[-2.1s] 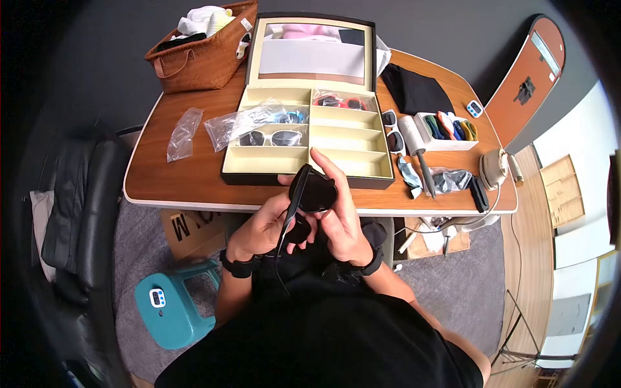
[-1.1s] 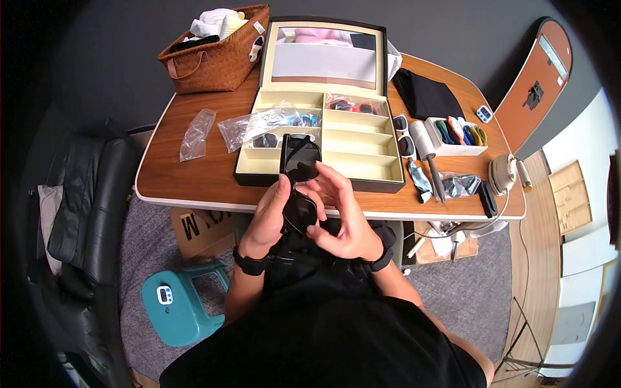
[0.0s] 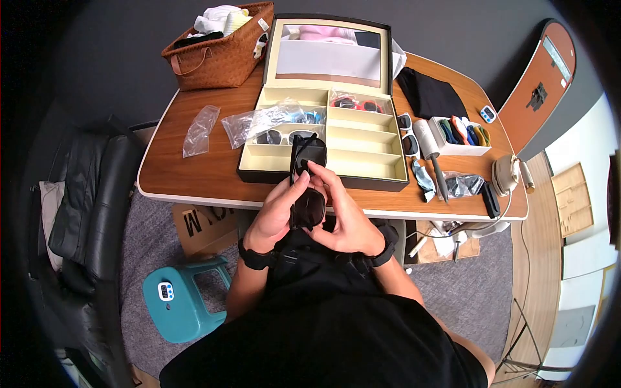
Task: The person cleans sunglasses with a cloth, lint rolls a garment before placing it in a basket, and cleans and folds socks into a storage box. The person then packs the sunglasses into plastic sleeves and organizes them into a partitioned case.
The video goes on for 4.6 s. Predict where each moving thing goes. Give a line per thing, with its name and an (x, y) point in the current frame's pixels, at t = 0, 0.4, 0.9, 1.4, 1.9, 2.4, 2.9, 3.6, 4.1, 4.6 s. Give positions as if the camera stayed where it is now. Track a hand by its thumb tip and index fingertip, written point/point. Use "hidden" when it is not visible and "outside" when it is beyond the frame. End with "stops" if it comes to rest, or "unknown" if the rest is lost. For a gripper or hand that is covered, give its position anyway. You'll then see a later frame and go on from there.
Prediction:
right hand: (311, 225)/(313, 162) (299, 227)/(310, 163) stops

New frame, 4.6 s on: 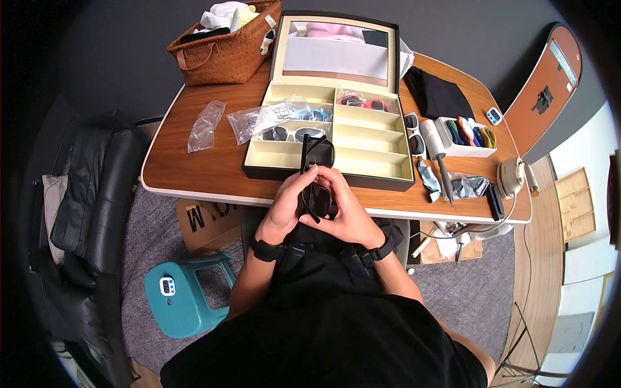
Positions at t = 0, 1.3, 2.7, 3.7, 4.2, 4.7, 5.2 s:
black sunglasses: (316, 178) (318, 178) (319, 169) (307, 167) (312, 163) (318, 165) (309, 164)
clear plastic sleeve: (467, 186) (467, 186) (467, 186) (470, 183) (472, 182) (474, 175) (474, 175)
left hand: (310, 168)/(326, 177) (309, 167)/(328, 177) (308, 168)/(330, 171) (306, 181)/(320, 162) (308, 185)/(322, 165) (313, 184)/(326, 169) (302, 167)/(326, 169)

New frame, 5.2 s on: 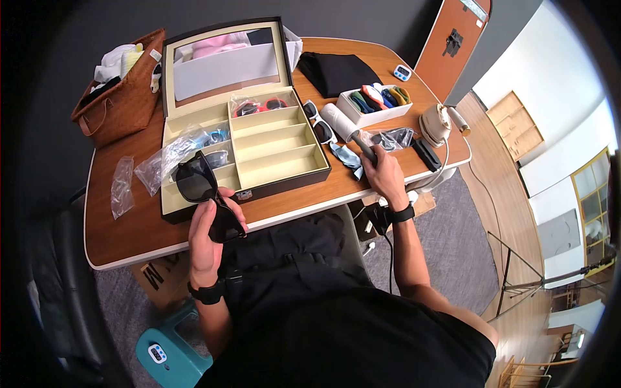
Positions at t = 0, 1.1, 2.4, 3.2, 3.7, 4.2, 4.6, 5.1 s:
black sunglasses: (210, 196) (218, 199) (218, 198) (205, 176) (195, 193) stops
black round-lens sunglasses: (393, 140) (393, 140) (397, 122) (288, 200) (280, 206) (284, 209) (237, 231) (226, 226)
clear plastic sleeve: (390, 140) (390, 140) (402, 115) (283, 196) (275, 202) (276, 206) (230, 227) (209, 217)
left hand: (208, 200)/(232, 192) (219, 203)/(231, 182) (219, 201)/(230, 182) (200, 191)/(198, 169) (284, 249)/(293, 230) (271, 301)/(266, 278) (214, 198)/(201, 177) (180, 206)/(162, 184)
right hand: (365, 156)/(372, 153) (357, 155)/(361, 142) (398, 127)/(405, 127) (284, 193)/(284, 188) (282, 202)/(282, 195) (282, 198)/(280, 191) (237, 228)/(222, 226) (235, 241)/(230, 245)

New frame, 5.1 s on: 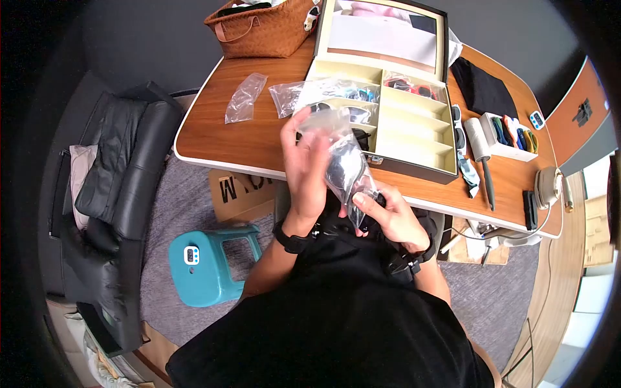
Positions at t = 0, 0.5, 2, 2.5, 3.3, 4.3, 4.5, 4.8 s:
black round-lens sunglasses: (347, 178) (382, 173) (337, 164) (365, 142) (376, 137) (374, 164) (385, 186) (379, 196)
clear plastic sleeve: (341, 162) (362, 154) (323, 155) (362, 132) (373, 131) (366, 174) (375, 189) (367, 200)
left hand: (322, 138)/(309, 110) (360, 174)/(366, 176) (363, 167)/(352, 172) (369, 161)/(358, 139) (370, 178)/(362, 178) (377, 191)/(379, 169) (381, 205)/(384, 175) (372, 219)/(375, 185)
right hand: (356, 197)/(346, 197) (397, 177)/(377, 174) (364, 204)/(365, 213) (366, 188)/(361, 192) (374, 177)/(369, 182) (396, 183)/(401, 184) (406, 182)/(411, 171) (398, 195)/(403, 186)

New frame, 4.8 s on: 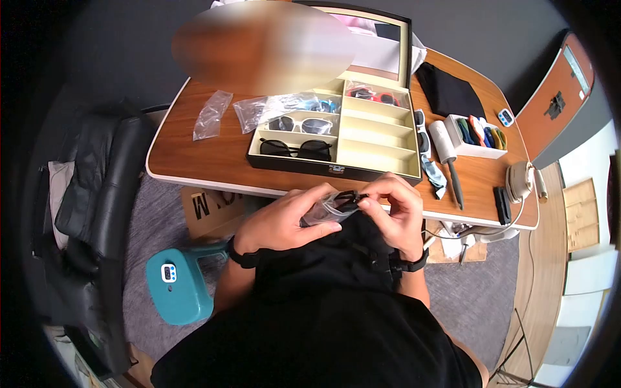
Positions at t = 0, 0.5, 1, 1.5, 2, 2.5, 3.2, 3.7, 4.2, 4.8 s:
black round-lens sunglasses: (340, 205) (362, 189) (367, 182) (374, 179) (376, 182) (377, 191) (343, 191) (404, 200) (397, 196) (379, 184)
clear plastic sleeve: (329, 209) (354, 190) (360, 182) (369, 180) (369, 182) (374, 192) (339, 197) (399, 202) (392, 197) (370, 184)
left hand: (334, 227)/(336, 194) (330, 217)/(330, 204) (320, 214)/(311, 211) (318, 203)/(308, 207) (329, 201)/(321, 195) (333, 212)/(317, 216) (315, 240)/(301, 240) (347, 348)/(352, 333) outside (342, 188)/(348, 170)
right hand: (358, 202)/(362, 193) (405, 183)/(409, 179) (421, 171)/(423, 177) (430, 165)/(430, 169) (424, 166)/(426, 169) (420, 165)/(421, 168) (438, 161)/(422, 162) (431, 178)/(399, 176) (422, 173)/(394, 172) (395, 189)/(393, 160)

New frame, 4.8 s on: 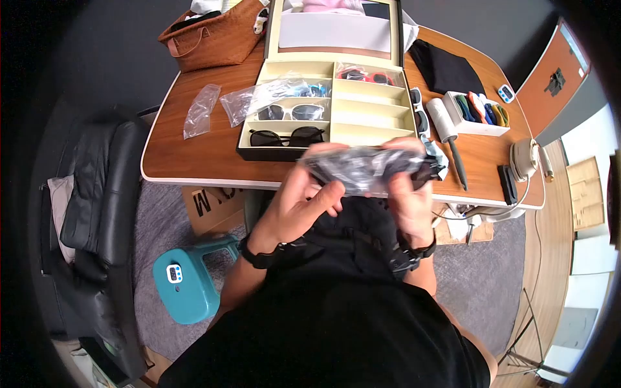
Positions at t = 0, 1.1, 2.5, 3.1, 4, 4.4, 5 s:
black round-lens sunglasses: (374, 170) (341, 176) (314, 175) (316, 175) (356, 142) (309, 157) (316, 165)
clear plastic sleeve: (363, 170) (331, 175) (311, 176) (231, 160) (264, 121) (253, 124) (253, 124)
left hand: (333, 177)/(339, 156) (295, 162)/(290, 184) (254, 143)/(261, 166) (166, 154)/(186, 152) (259, 135)/(219, 121) (318, 173)/(299, 138) (328, 179)/(330, 151)
right hand: (391, 174)/(387, 143) (380, 171)/(383, 182) (359, 182)/(365, 177) (360, 200)/(375, 200) (385, 170)/(395, 174) (339, 201)/(355, 197) (331, 196)/(343, 183)

